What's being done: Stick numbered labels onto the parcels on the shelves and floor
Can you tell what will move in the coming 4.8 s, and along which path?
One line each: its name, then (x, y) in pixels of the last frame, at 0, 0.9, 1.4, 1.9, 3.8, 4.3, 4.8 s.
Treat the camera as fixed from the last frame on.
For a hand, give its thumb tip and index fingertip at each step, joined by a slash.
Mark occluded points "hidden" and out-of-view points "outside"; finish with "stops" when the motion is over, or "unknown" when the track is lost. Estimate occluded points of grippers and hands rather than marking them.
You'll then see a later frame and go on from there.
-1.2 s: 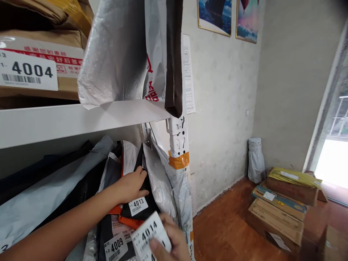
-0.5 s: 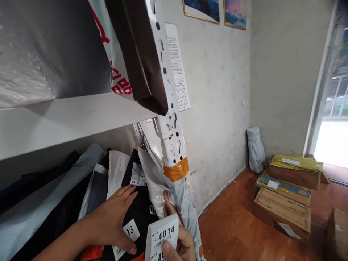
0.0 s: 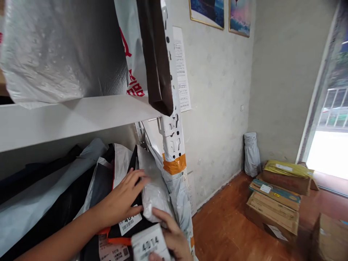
strip of numbered labels: (150, 246) (153, 256) outside outside outside outside outside
black and orange mailer bag: (129, 207) (130, 192) (130, 192) (130, 192) hidden hidden hidden
silvery white mailer bag: (153, 187) (150, 171) (150, 171) (150, 171) hidden hidden hidden
left hand: (140, 205)/(148, 186) (155, 200)/(152, 201) (158, 195)/(156, 193) (157, 196)/(149, 184) outside outside unknown
right hand: (160, 252)/(154, 245) (159, 206)/(156, 218) (163, 226)/(160, 223) outside unknown

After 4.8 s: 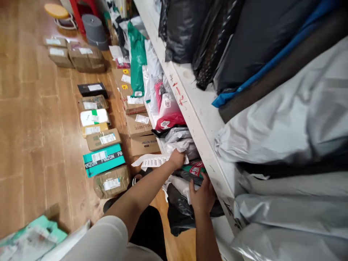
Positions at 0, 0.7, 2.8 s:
strip of numbered labels: (158, 156) (162, 159) (176, 155)
green and red mailer bag: (195, 170) (203, 167) (202, 165)

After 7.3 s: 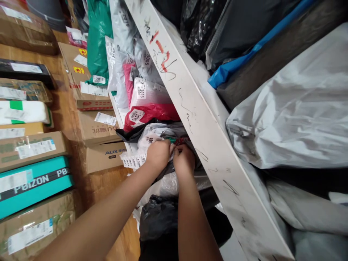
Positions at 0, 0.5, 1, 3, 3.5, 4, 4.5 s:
strip of numbered labels: (134, 160) (133, 163) (145, 188) (136, 159) (138, 164) (139, 206) (127, 190)
green and red mailer bag: (178, 141) (180, 143) (171, 150) hidden hidden (171, 152) (171, 152)
dark grey mailer bag: (169, 168) (169, 168) (169, 168) hidden hidden (181, 157) (181, 157)
left hand: (172, 146)/(169, 149) (173, 148)/(169, 148) (152, 171)/(142, 179) (187, 149)/(187, 149) (186, 151)/(182, 151) (152, 198)/(152, 197) (171, 197)/(169, 201)

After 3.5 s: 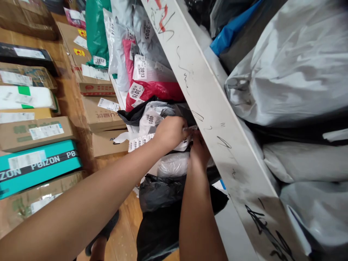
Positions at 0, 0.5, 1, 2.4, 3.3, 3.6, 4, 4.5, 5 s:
strip of numbered labels: (139, 142) (139, 174) (129, 165) (94, 204) (143, 195) (120, 225) outside (126, 236) (134, 224)
black plastic mailer bag: (160, 231) (160, 231) (160, 231) (160, 231) (160, 231) (166, 227) (166, 218) (172, 206) (179, 198)
left hand: (187, 131)/(183, 131) (152, 168)/(152, 169) (170, 173)/(169, 177) (140, 213)/(144, 215) (147, 193)/(134, 205) (123, 229)/(122, 226) (138, 258)/(140, 258) (137, 226)/(136, 218) (143, 216)/(137, 215)

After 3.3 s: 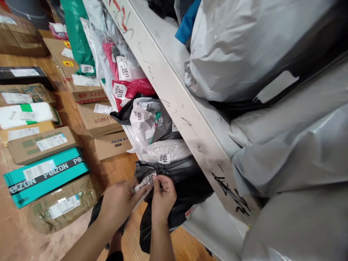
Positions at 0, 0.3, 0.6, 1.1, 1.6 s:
strip of numbered labels: (142, 186) (122, 213) (136, 254) (131, 223) (137, 213)
black plastic mailer bag: (177, 207) (166, 212) (168, 206) (172, 194) (178, 187)
left hand: (145, 183)/(134, 196) (125, 216)/(125, 214) (143, 240)/(146, 240) (139, 214)/(139, 208) (144, 205)/(141, 206)
right hand: (155, 175)/(155, 177) (160, 199)/(162, 202) (159, 222)/(158, 208) (143, 215)/(150, 191) (149, 204)/(150, 189)

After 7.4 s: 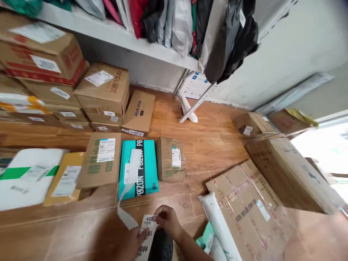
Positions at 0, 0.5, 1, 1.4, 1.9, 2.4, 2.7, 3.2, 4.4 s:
strip of numbered labels: (145, 238) (116, 230) (91, 223) (126, 228) (125, 224) (127, 230) (130, 227) (129, 229) (101, 221)
right hand: (153, 217)/(157, 216) (174, 183)/(176, 186) (138, 219)/(138, 209) (131, 215)/(134, 213) (133, 208)/(135, 208) (138, 202)/(137, 203) (139, 201)/(137, 200) (138, 204)/(138, 205) (102, 208)/(101, 207)

